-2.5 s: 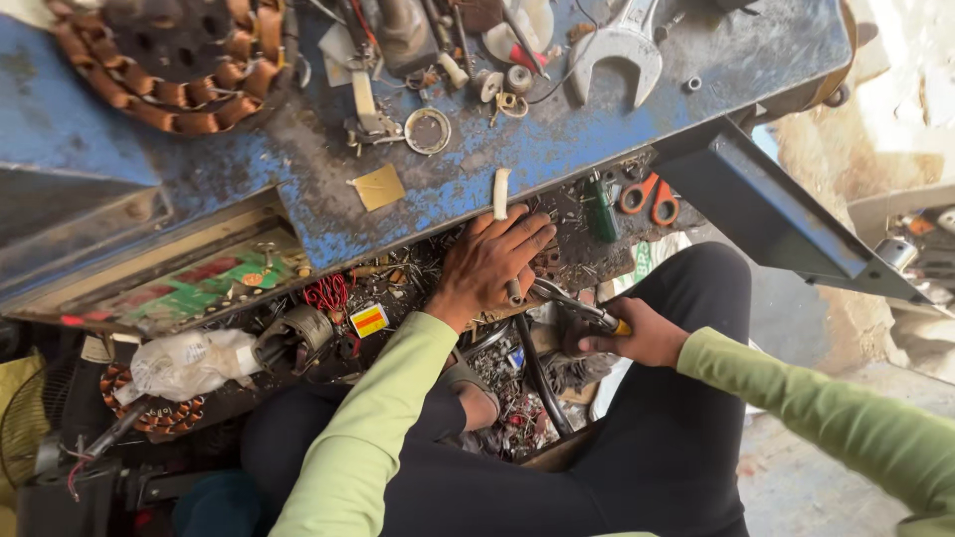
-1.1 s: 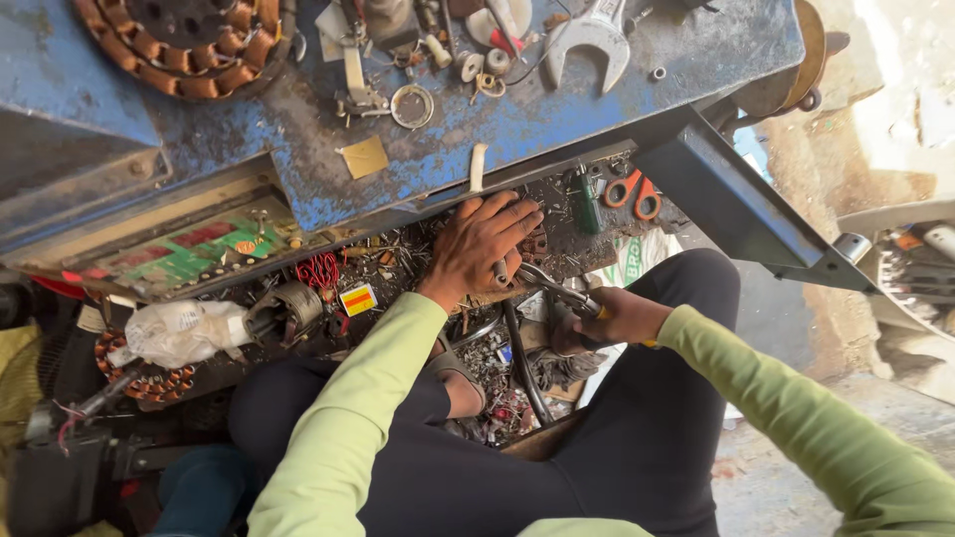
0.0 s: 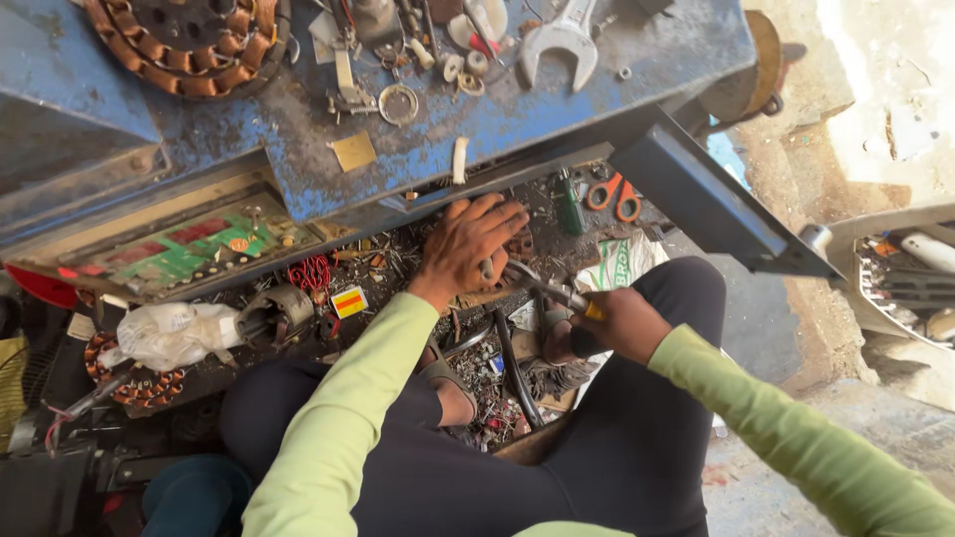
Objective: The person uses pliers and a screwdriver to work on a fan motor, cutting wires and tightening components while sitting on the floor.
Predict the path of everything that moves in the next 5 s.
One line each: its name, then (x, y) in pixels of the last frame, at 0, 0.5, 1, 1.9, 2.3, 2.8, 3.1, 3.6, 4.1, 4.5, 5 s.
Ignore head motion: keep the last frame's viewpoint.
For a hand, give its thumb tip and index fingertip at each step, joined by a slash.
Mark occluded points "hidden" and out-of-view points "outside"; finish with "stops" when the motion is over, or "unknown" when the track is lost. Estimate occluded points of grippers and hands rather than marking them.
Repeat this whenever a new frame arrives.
metal snips with red and yellow handles: (577, 304) (570, 303) (569, 305) (567, 312) (572, 303) (560, 309) (559, 311) (580, 336) (568, 326) (561, 323) (556, 318)
left hand: (499, 246)/(519, 213) (494, 247)/(520, 213) (494, 242)/(519, 210) (497, 248)/(522, 217) (495, 244)/(520, 211) (503, 240)/(525, 215) (500, 238)/(518, 209) (523, 243)/(521, 197) (519, 243)/(532, 223) (479, 279)/(479, 196) (376, 312)/(453, 236)
right hand: (574, 324)/(584, 316) (564, 331)/(581, 318) (563, 323)/(586, 315) (549, 331)/(557, 321) (557, 323)/(574, 309) (542, 325)/(555, 308) (547, 332)/(564, 325) (569, 360)/(585, 365) (560, 343)/(591, 350) (551, 338)/(572, 332) (554, 335)/(568, 330)

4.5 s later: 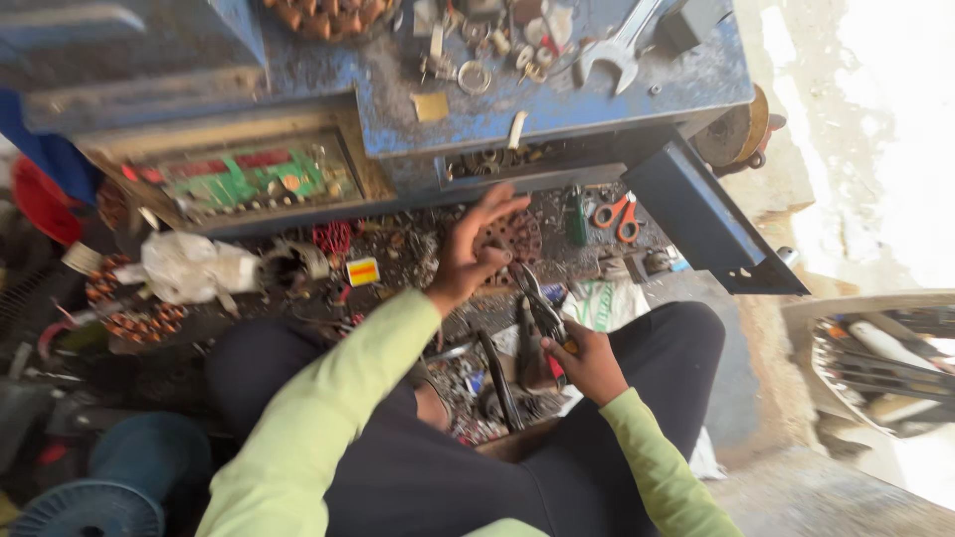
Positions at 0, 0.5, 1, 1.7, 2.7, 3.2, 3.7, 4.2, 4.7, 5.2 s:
metal snips with red and yellow handles: (555, 330) (550, 326) (557, 326) (550, 322) (551, 310) (570, 324) (565, 324) (549, 328) (557, 326) (544, 332)
left hand: (500, 253)/(507, 186) (407, 259)/(482, 212) (493, 261)/(538, 218) (506, 274)/(536, 237) (511, 258)/(534, 234) (505, 253)/(529, 228) (518, 256)/(539, 228) (503, 254)/(532, 229) (506, 254)/(531, 228) (509, 247)/(531, 225)
right hand: (544, 342)/(564, 341) (546, 341)/(559, 341) (559, 344)/(568, 322) (549, 334)/(564, 325) (546, 327)/(554, 309) (586, 360)/(571, 341) (546, 345)/(561, 346) (549, 348)/(569, 348) (548, 356)/(547, 344) (535, 349)/(554, 338)

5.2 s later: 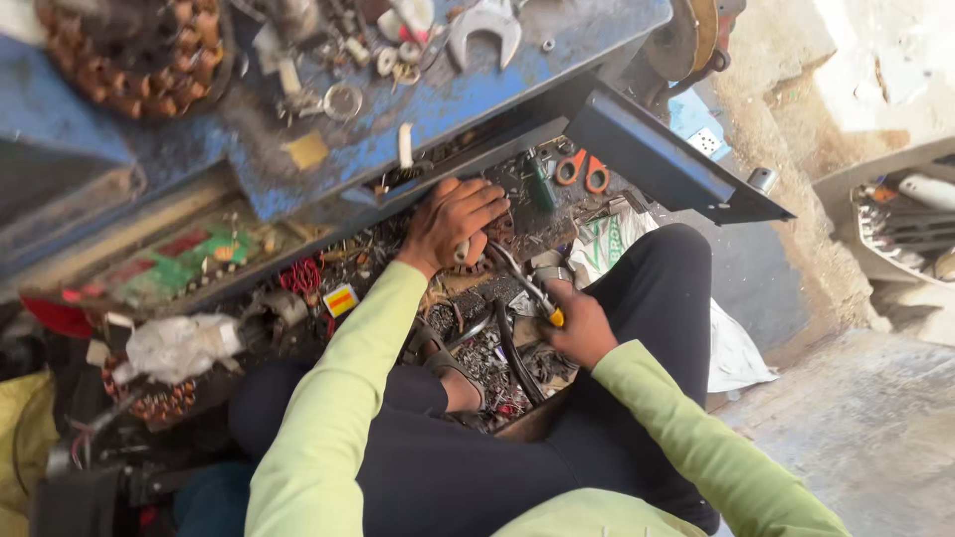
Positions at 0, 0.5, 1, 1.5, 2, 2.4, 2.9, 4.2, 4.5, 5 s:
metal snips with red and yellow handles: (543, 303) (568, 276) (565, 287) (549, 299) (533, 306) (554, 297) (549, 314) (549, 326) (557, 330) (550, 303)
left hand: (484, 228)/(502, 200) (479, 230)/(502, 199) (484, 239)/(503, 205) (478, 235)/(499, 203) (467, 237)/(492, 208) (482, 240)/(499, 213) (478, 242)/(498, 214) (462, 247)/(489, 223) (468, 243)/(494, 219) (472, 242)/(497, 214)
right hand: (536, 322)/(555, 306) (570, 289)/(576, 276) (562, 304)/(555, 290) (533, 324)/(542, 304) (533, 330)/(546, 304) (555, 318)/(553, 295) (540, 345)/(553, 337) (557, 350)/(569, 338) (560, 351)/(563, 339) (549, 321)/(560, 308)

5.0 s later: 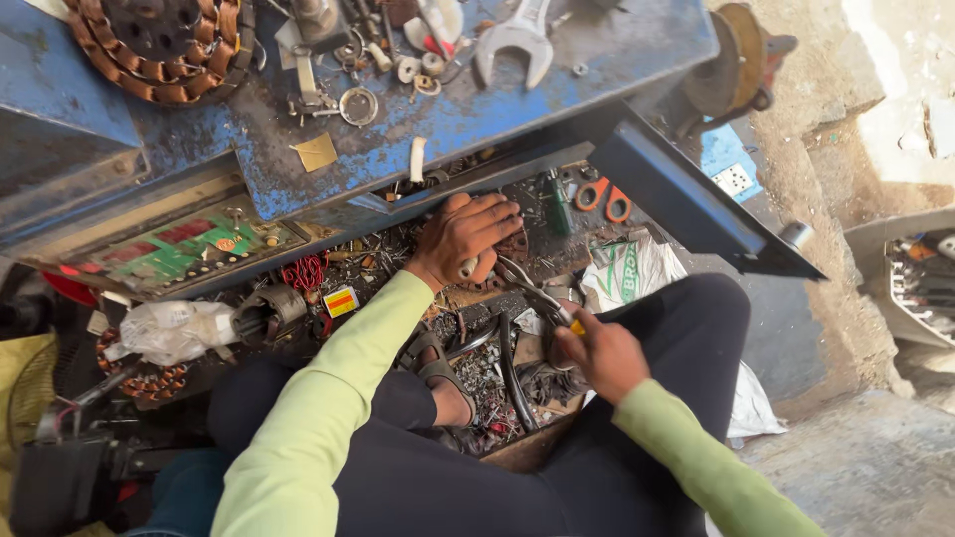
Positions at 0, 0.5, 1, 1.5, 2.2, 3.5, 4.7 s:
metal snips with red and yellow handles: (561, 315) (562, 311) (567, 317) (551, 323) (549, 326) (562, 353) (506, 445)
left hand: (486, 245)/(514, 219) (511, 272)/(516, 217) (500, 246)/(525, 222) (507, 237)/(525, 219) (504, 257)/(508, 204) (314, 389)/(362, 324) (480, 405)/(504, 389)
right hand: (558, 334)/(571, 321) (561, 333)/(577, 324) (566, 354)/(559, 342) (533, 344)/(560, 315) (543, 343)/(562, 340) (569, 376)/(575, 362) (516, 440)/(517, 410)

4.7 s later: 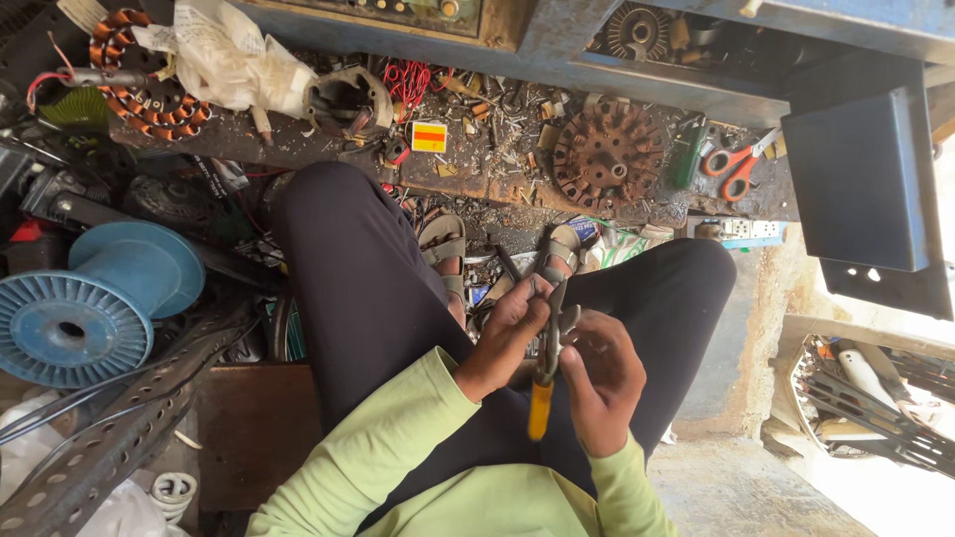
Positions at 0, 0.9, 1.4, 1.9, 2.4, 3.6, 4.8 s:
metal snips with red and yellow handles: (548, 355) (507, 349) (488, 374) (483, 374) (476, 391) (476, 421) (489, 409)
screwdriver with green handle and yellow shaft: (689, 145) (689, 145) (710, 111) (733, 75) (587, 396) (608, 414) (594, 432)
left hand: (541, 306)/(558, 305) (474, 280)/(515, 292) (472, 310)/(491, 306) (469, 310)/(483, 314) (490, 323)/(500, 324) (490, 353)/(502, 336) (513, 396)/(516, 373)
right hand: (567, 353)/(578, 327) (531, 362)/(513, 376) (677, 149)/(690, 132) (730, 130)/(724, 109) (620, 429)/(619, 406) (653, 457)/(641, 421) (638, 472)/(637, 436)

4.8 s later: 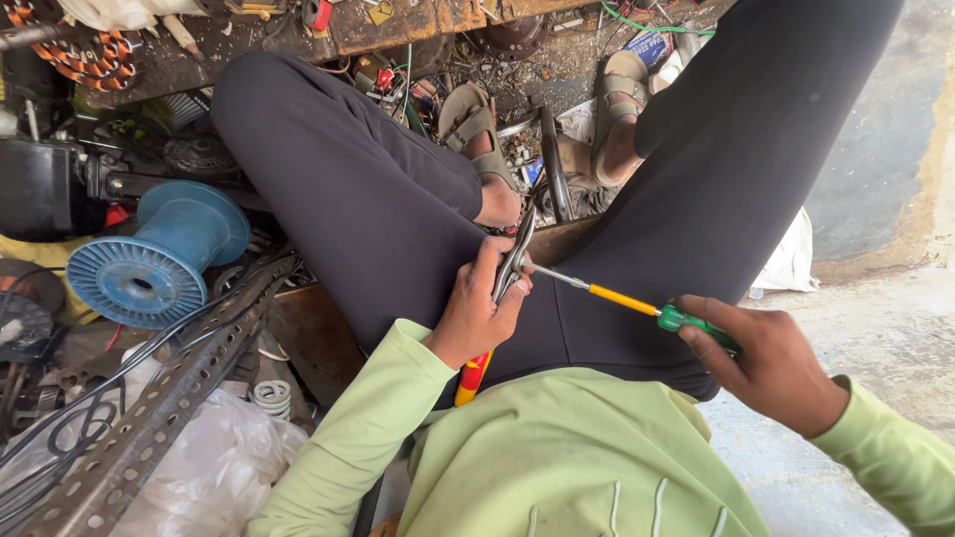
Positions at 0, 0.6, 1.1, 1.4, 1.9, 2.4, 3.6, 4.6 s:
metal snips with red and yellow handles: (497, 298) (503, 303) (496, 307) (494, 309) (499, 310) (489, 316) (495, 314) (496, 290)
screwdriver with green handle and yellow shaft: (639, 306) (654, 314) (650, 308) (649, 325) (649, 329) (626, 311) (630, 306) (632, 287)
left hand: (523, 281)/(521, 256) (528, 286)/(523, 259) (523, 291)/(516, 264) (519, 291)/(512, 264) (520, 293)/(515, 263) (518, 287)/(510, 263) (519, 287)/(513, 259) (516, 272)/(508, 235)
right hand: (686, 340)/(682, 300) (698, 346)/(700, 315) (692, 340)/(690, 305) (686, 336)/(668, 336) (679, 337)/(669, 350) (656, 346)/(631, 294) (653, 323)/(637, 316) (667, 316)/(643, 271)

